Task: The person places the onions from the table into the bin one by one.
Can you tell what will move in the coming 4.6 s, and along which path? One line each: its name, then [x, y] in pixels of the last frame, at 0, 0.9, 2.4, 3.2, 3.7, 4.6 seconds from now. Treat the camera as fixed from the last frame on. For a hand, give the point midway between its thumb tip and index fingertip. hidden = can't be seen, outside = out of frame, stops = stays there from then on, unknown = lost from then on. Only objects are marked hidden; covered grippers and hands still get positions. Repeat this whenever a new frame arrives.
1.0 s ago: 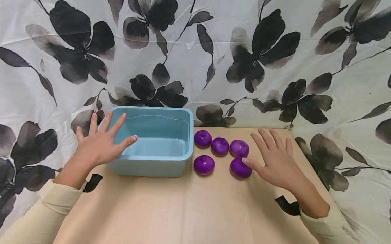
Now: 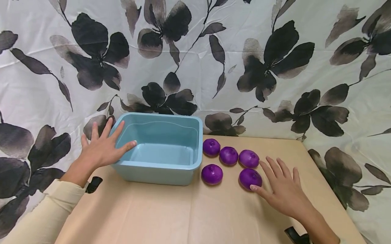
purple onion: [250, 180] [250, 180] [248, 177] [249, 177] [246, 170] [228, 157]
right hand: [261, 174] [256, 180] [253, 179] [252, 179] [249, 171] [232, 158]

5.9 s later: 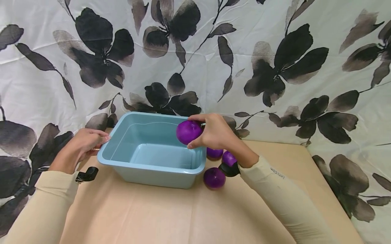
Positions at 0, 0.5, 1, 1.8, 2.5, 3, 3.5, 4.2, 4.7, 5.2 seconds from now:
purple onion: [189, 133] [170, 130] [153, 128] [144, 133] [139, 135] [139, 139] [141, 142] [142, 147] [147, 148] [147, 148]
right hand: [191, 134] [172, 131] [155, 129] [146, 135] [143, 137] [143, 139] [144, 142] [145, 146] [145, 135] [174, 124]

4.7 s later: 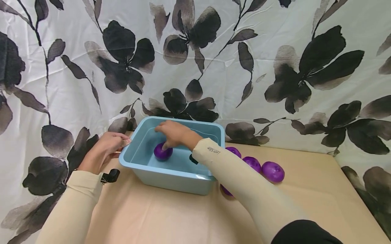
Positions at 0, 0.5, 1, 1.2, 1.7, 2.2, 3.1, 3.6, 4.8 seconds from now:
purple onion: [272, 172] [272, 172] [272, 172] [272, 172] [272, 172] [273, 171] [276, 173] [277, 170] [254, 161]
right hand: [163, 140] [191, 130] [233, 136] [250, 144] [274, 162] [275, 170] [278, 174] [280, 172] [256, 161]

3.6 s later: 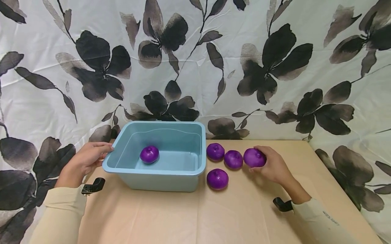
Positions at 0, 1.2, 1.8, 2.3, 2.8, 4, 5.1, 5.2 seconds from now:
purple onion: [255, 158] [231, 150] [214, 147] [202, 143] [188, 142] [160, 138] [142, 145] [141, 147]
right hand: [258, 159] [233, 151] [218, 148] [205, 145] [192, 145] [163, 141] [145, 145] [144, 146]

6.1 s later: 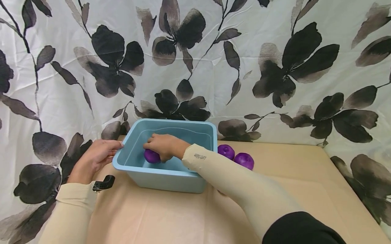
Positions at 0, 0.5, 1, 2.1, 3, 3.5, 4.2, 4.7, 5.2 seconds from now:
purple onion: [153, 155] [149, 161] [154, 166] stops
purple onion: [244, 161] [244, 161] [244, 161] [244, 161] [247, 169] [247, 170] [247, 167] [248, 164] [246, 162]
right hand: [156, 155] [152, 163] [155, 146] [236, 135] [245, 170] [244, 171] [244, 170] [245, 167] [243, 165]

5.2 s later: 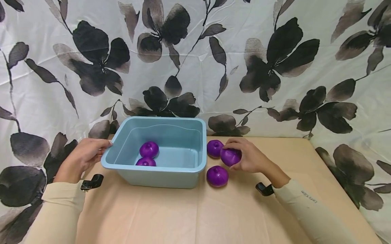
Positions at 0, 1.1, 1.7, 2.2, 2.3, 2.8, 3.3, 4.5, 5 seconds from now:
purple onion: [231, 156] [216, 150] [195, 146] [182, 144] [179, 142] [167, 137] [160, 136] [155, 144] [157, 149]
right hand: [232, 160] [218, 154] [197, 149] [184, 147] [181, 146] [169, 141] [162, 139] [160, 148] [162, 152]

